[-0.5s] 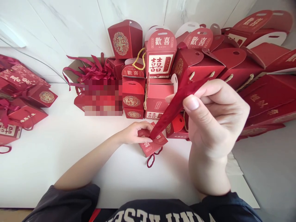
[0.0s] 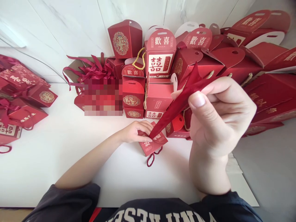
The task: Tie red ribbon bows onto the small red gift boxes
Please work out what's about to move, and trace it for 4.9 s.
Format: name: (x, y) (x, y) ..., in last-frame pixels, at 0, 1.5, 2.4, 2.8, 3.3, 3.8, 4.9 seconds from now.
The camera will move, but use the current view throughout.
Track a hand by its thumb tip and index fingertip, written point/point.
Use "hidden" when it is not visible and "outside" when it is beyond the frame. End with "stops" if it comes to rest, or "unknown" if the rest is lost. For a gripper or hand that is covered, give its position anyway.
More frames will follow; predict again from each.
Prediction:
small red gift box with dark red cord handles: (152, 142) (151, 142) (152, 141) (152, 134) (153, 141) hidden (149, 143)
red satin ribbon: (173, 110) (152, 130) (163, 124) (122, 156) (145, 144) (136, 147) (133, 151)
left hand: (153, 143)/(157, 140) (156, 142)/(150, 143) (155, 142)/(154, 141) (156, 133)/(148, 137) (156, 136)/(154, 141) unknown
right hand: (192, 95)/(194, 99) (154, 128)/(156, 131) (183, 101)/(186, 106) (139, 153)/(135, 157) (113, 167)/(111, 169) (144, 136)/(144, 136) (160, 152)/(156, 154)

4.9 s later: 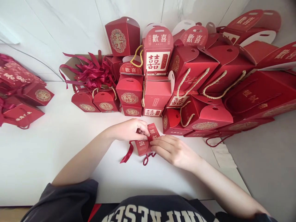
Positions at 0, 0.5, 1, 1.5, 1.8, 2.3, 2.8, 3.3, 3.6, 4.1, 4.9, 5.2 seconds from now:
red satin ribbon: (131, 148) (153, 143) (152, 141) (150, 141) (148, 139) (147, 138) (146, 137) (157, 133) (153, 130) (153, 130) (148, 131) (148, 130)
left hand: (147, 140)/(149, 142) (146, 137)/(148, 141) (146, 132)/(147, 135) (147, 133)/(145, 136) (147, 131)/(145, 134) (146, 132)/(145, 133) (146, 132)/(144, 134) (144, 132)/(148, 133) (144, 131)/(148, 133) (146, 135)/(147, 135) (142, 132)/(130, 133) (142, 129)/(133, 133)
right hand: (157, 148)/(153, 150) (156, 132)/(152, 133) (152, 133)/(149, 133) (158, 129)/(152, 126) (158, 131)/(150, 128) (154, 131)/(146, 126) (155, 127)/(156, 127) (180, 151)/(171, 129) (154, 123)/(162, 135) (153, 123)/(165, 137) (150, 130)/(159, 134) (153, 128)/(161, 135)

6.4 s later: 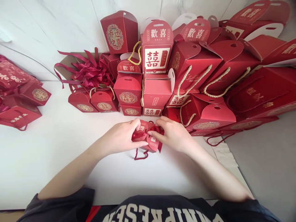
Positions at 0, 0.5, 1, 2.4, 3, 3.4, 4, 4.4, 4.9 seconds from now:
left hand: (145, 141)/(136, 133) (144, 136)/(138, 134) (144, 137)/(139, 134) (145, 144)/(140, 131) (145, 142)/(147, 129) (146, 142)/(149, 130) (144, 145)/(137, 138) (144, 139)/(129, 139) (143, 136)/(133, 141)
right hand: (150, 131)/(160, 133) (152, 133)/(160, 133) (151, 135)/(156, 132) (157, 134)/(158, 131) (155, 139)/(151, 137) (157, 139)/(151, 136) (155, 138)/(162, 139) (155, 134)/(164, 140) (156, 133)/(166, 138)

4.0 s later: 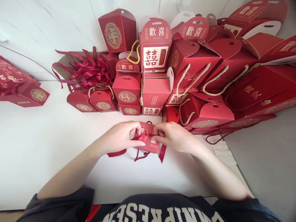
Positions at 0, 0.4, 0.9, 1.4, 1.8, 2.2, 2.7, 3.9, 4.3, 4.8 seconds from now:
small red gift box with dark red cord handles: (147, 138) (147, 137) (147, 137) (147, 137) (148, 137) (147, 136) (139, 144) (143, 146) stops
red satin ribbon: (145, 137) (147, 136) (146, 134) (147, 135) (147, 133) (146, 133) (141, 138) (136, 145) (141, 142) (141, 138)
left hand: (143, 144)/(136, 138) (143, 138)/(129, 138) (142, 135)/(133, 140) (145, 134)/(136, 139) (142, 134)/(131, 139) (137, 134)/(129, 139) (133, 129)/(131, 136) (145, 143)/(143, 143) (145, 140)/(139, 137) (144, 134)/(138, 136)
right hand: (155, 137)/(161, 138) (154, 133)/(163, 138) (155, 132)/(166, 137) (155, 134)/(163, 138) (156, 131)/(165, 136) (156, 130)/(168, 135) (157, 146)/(161, 151) (145, 144)/(139, 141) (146, 134)/(146, 137) (144, 136)/(145, 136)

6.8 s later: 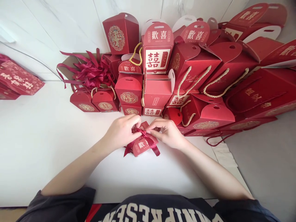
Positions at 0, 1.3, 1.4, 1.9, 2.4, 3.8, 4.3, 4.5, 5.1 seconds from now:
small red gift box with dark red cord handles: (142, 141) (138, 143) (139, 143) (138, 142) (135, 140) (136, 135) stops
red satin ribbon: (144, 135) (141, 138) (140, 139) (139, 139) (138, 138) (137, 136) (137, 135) stops
left hand: (138, 131)/(136, 130) (138, 136)/(135, 140) (136, 137)/(134, 142) (132, 139)/(129, 143) (124, 139)/(123, 140) (120, 133)/(129, 134) (122, 133)/(130, 131) (122, 132)/(130, 131) (124, 134)/(135, 130)
right hand: (148, 132)/(145, 133) (148, 138)/(145, 139) (149, 139)/(146, 139) (149, 137)/(147, 138) (153, 136)/(151, 137) (150, 132)/(146, 134) (143, 137)/(143, 132) (143, 138)/(143, 132) (145, 131)/(146, 135)

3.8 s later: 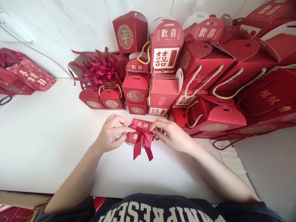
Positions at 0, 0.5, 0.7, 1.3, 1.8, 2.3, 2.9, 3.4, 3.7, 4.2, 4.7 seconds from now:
left hand: (125, 130)/(134, 132) (127, 130)/(135, 128) (127, 129)/(135, 128) (129, 132)/(140, 128) (139, 131)/(132, 133) (138, 125)/(131, 132) (143, 138)/(134, 135) (141, 142)/(132, 136) (141, 142)/(133, 137) (141, 142)/(134, 137) (141, 140)/(129, 133)
right hand: (155, 130)/(151, 133) (148, 136)/(148, 131) (148, 136)/(148, 131) (150, 130)/(151, 133) (155, 122)/(155, 124) (145, 134)/(144, 135) (156, 125)/(147, 126) (148, 129)/(150, 130) (148, 122)/(149, 130) (148, 134)/(153, 137) (149, 133)/(156, 137)

